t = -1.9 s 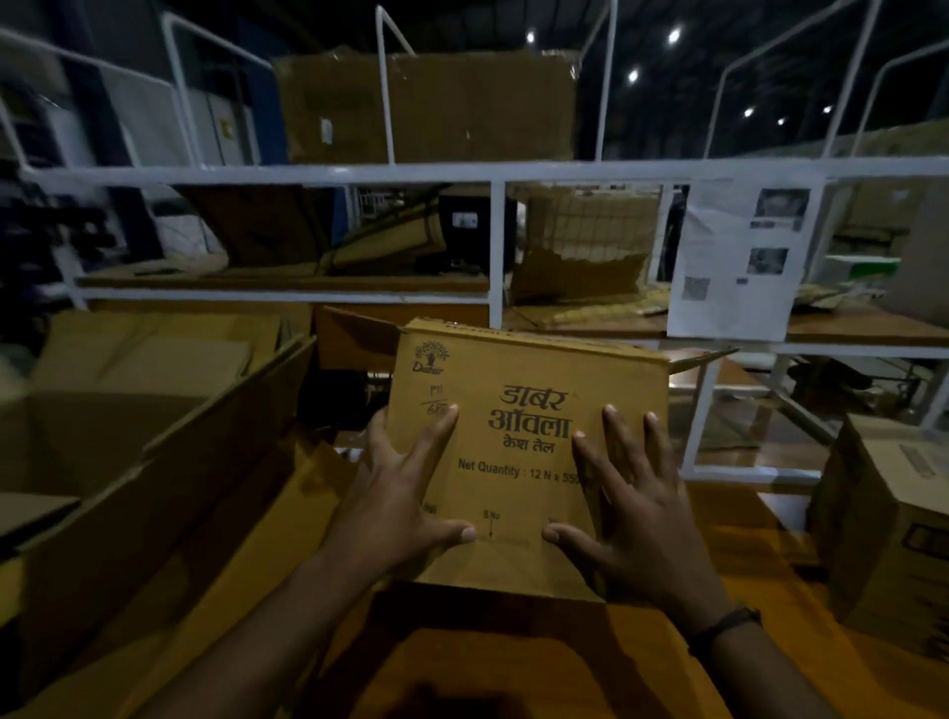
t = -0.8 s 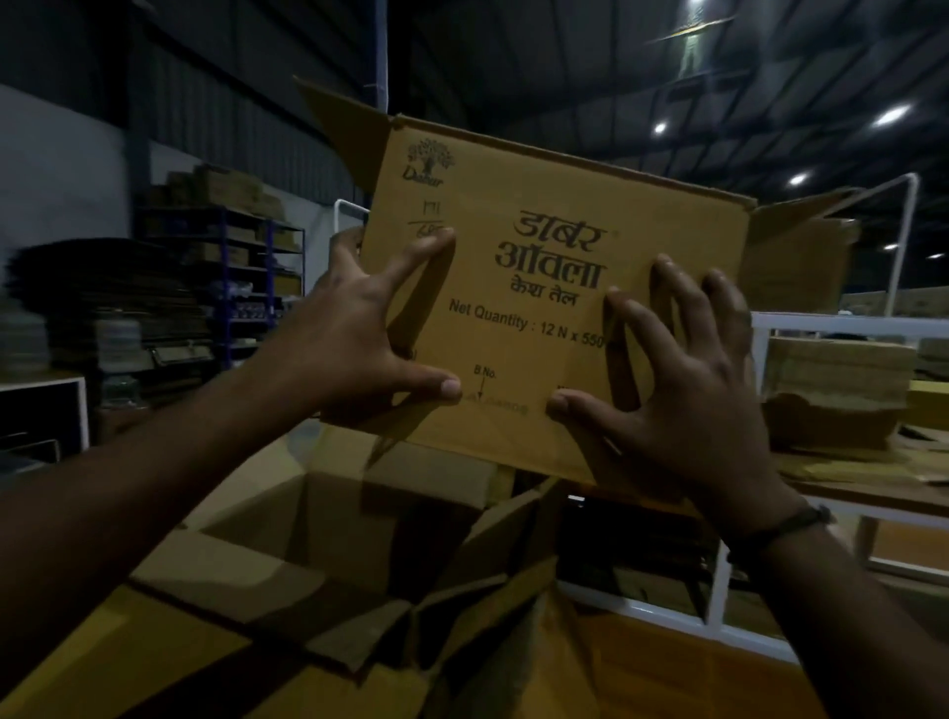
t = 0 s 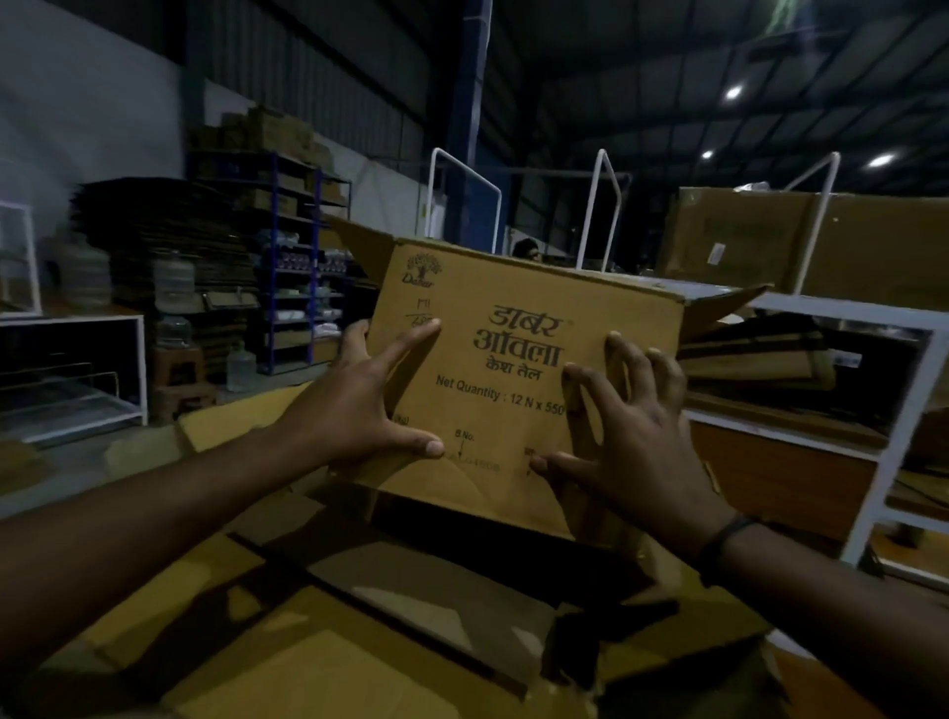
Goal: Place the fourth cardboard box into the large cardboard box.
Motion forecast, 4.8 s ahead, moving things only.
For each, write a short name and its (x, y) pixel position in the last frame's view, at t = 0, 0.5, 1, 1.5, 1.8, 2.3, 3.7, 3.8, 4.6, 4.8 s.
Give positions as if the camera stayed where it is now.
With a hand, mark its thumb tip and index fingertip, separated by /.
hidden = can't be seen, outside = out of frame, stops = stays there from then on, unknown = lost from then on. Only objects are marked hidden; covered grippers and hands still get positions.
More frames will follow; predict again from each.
Dabur Amla cardboard box: (512, 385) (444, 425) (432, 454) (432, 479) (447, 492) (418, 477) (425, 502) (426, 501) (466, 510) (462, 509)
left hand: (441, 453)/(434, 317) (382, 470)/(375, 371) (371, 452)/(330, 372) (375, 459)/(384, 416) (367, 467)/(359, 438) (376, 457)/(402, 443) (389, 528)/(394, 526) (389, 530)/(393, 528) (456, 476)/(464, 434) (455, 478)/(468, 429)
right hand: (537, 461)/(569, 361) (462, 503)/(505, 405) (493, 488)/(593, 425) (485, 488)/(522, 430) (534, 523)/(606, 502) (489, 442)/(538, 419) (449, 520)/(511, 533) (451, 528)/(508, 527) (481, 485)/(515, 442) (474, 482)/(506, 434)

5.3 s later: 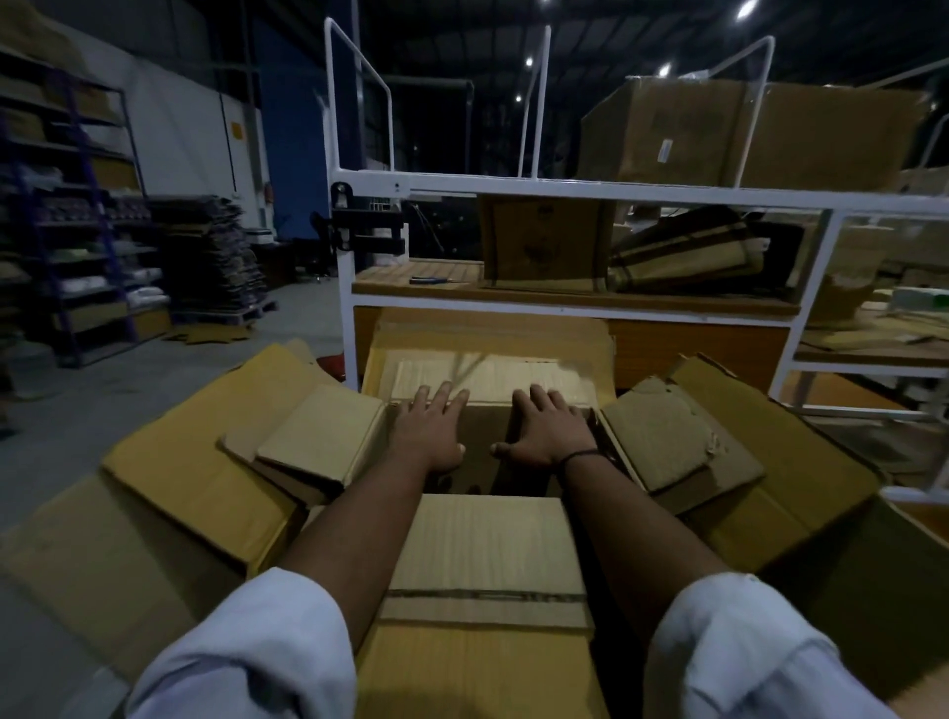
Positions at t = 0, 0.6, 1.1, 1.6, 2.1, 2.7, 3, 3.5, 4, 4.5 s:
Dabur Amla cardboard box: (486, 467) (495, 460) (488, 460) (494, 453) (487, 439) (492, 442) (495, 441) (490, 450) (466, 422) (466, 422)
left hand: (461, 443)/(463, 384) (453, 435)/(458, 382) (413, 444)/(367, 397) (413, 438)/(370, 402) (464, 460)/(428, 439) (495, 446)/(462, 424) (563, 469)/(531, 436) (587, 485)/(550, 486) (729, 396)/(684, 386) outside
right hand: (494, 447)/(517, 391) (577, 444)/(635, 410) (587, 439)/(649, 407) (583, 438)/(641, 421) (482, 472)/(522, 457) (525, 459)/(556, 437) (586, 468)/(612, 440) (604, 475)/(627, 450) (750, 397)/(751, 369) outside

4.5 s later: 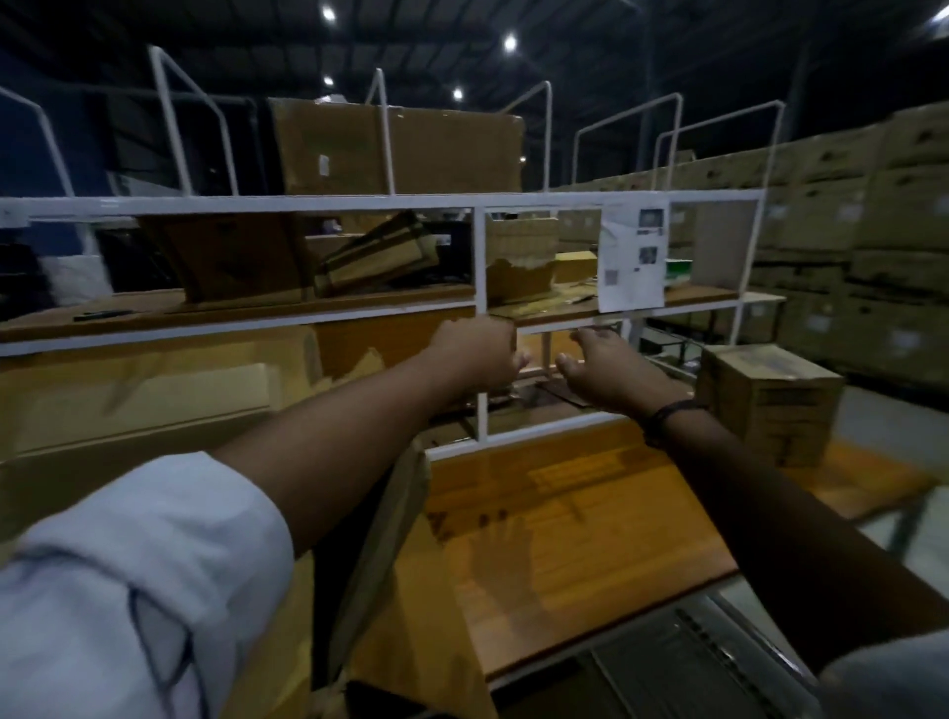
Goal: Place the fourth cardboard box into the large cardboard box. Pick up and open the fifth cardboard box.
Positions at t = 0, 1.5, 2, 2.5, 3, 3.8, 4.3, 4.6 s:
Aveeno Baby cardboard box: (768, 403) (768, 403) (757, 396) (674, 411) (647, 427) (649, 441) (642, 440) (650, 423)
left hand: (530, 352)/(508, 347) (691, 389)/(682, 394) (685, 384)/(676, 389) (646, 394)/(629, 381) (641, 432)/(589, 413) (638, 426)/(594, 426) (635, 445)/(593, 442) (620, 410)/(593, 398)
right hand: (556, 352)/(570, 333) (737, 408)/(749, 391) (734, 395)/(752, 374) (737, 412)/(714, 390) (708, 417)/(696, 393) (707, 405)/(694, 396) (707, 428)/(693, 415) (699, 403)/(699, 369)

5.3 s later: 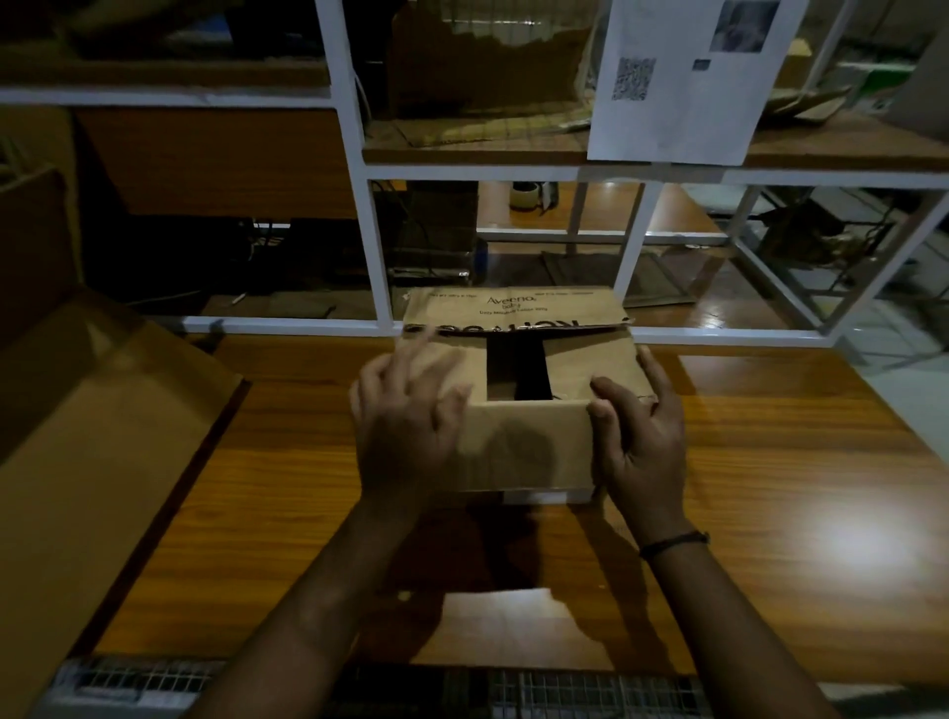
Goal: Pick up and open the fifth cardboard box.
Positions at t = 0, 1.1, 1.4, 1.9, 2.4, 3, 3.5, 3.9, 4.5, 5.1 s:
Aveeno Baby cardboard box: (516, 400) (495, 413) (473, 420) (455, 406) (454, 385) (475, 374) stops
left hand: (459, 383)/(449, 346) (455, 430)/(461, 415) (353, 393)/(382, 406) (463, 399)/(433, 359) (428, 359)/(439, 345) (451, 394)/(456, 397) (448, 397)/(452, 398) (451, 394)/(455, 396) (473, 393)/(469, 362) (405, 359)/(396, 363)
right hand: (599, 404)/(596, 385) (580, 374)/(580, 350) (586, 368)/(589, 351) (554, 398)/(542, 407) (511, 417)/(525, 374) (460, 403)/(508, 403) (585, 362)/(607, 356) (573, 363)/(593, 337) (487, 400)/(496, 401) (480, 401)/(491, 396)

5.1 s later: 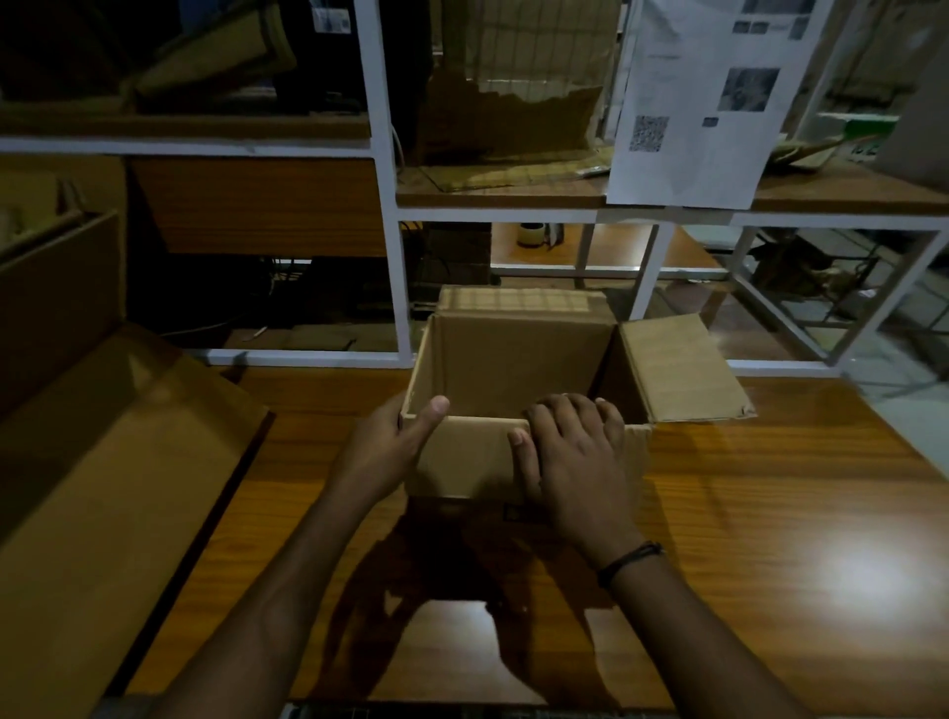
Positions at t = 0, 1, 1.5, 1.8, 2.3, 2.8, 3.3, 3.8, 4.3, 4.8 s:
Aveeno Baby cardboard box: (522, 406) (523, 405) (484, 410) (478, 408) (504, 404) (504, 392) (493, 394) (491, 386) (457, 400) (460, 404)
left hand: (453, 391)/(435, 394) (473, 423)/(460, 363) (546, 450)/(532, 458) (557, 445)/(546, 447) (417, 375)/(413, 366) (370, 413)/(373, 399) (391, 407)/(396, 393) (429, 430)/(420, 375) (403, 448)/(383, 386) (392, 446)/(373, 390)
right hand: (522, 431)/(529, 426) (572, 443)/(603, 433) (581, 375)/(595, 348) (581, 369)/(588, 351) (545, 436)/(555, 439) (666, 428)/(668, 401) (599, 388)/(653, 366) (549, 405)/(575, 367) (506, 446)/(532, 395) (510, 455)/(541, 402)

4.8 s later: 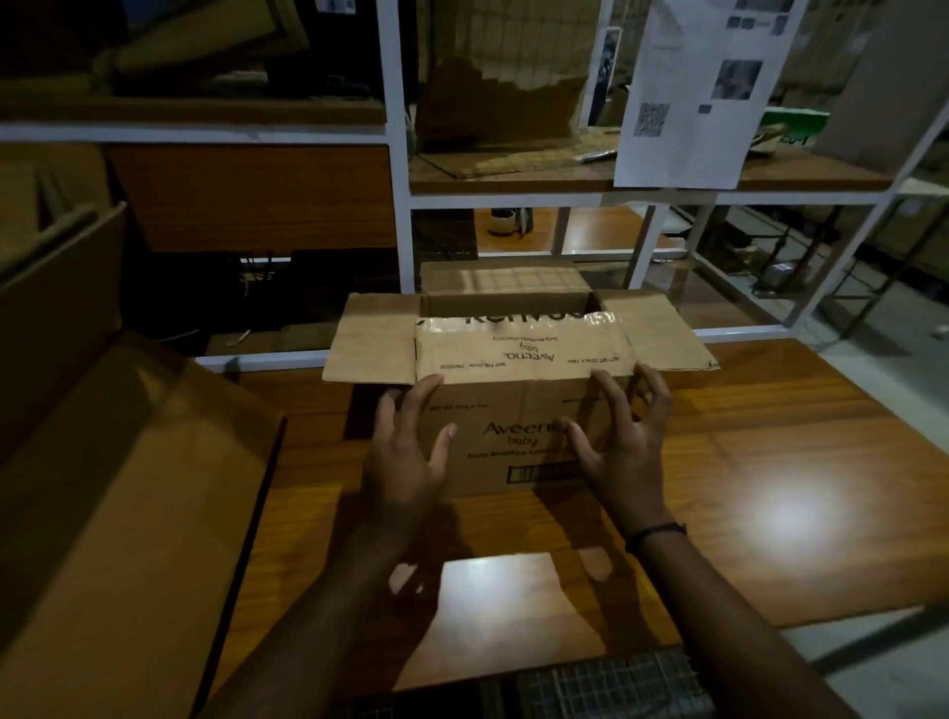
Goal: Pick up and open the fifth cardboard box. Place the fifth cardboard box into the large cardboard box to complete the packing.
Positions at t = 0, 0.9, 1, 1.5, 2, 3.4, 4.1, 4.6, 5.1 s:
Aveeno Baby cardboard box: (519, 383) (495, 414) (487, 415) (395, 263) outside outside outside outside outside
left hand: (455, 431)/(436, 376) (461, 497)/(448, 408) (454, 493)/(438, 405) (332, 387)/(297, 253) unknown
right hand: (566, 427)/(596, 373) (544, 444)/(544, 389) (536, 439)/(536, 382) (469, 316)/(469, 233) outside outside outside outside outside

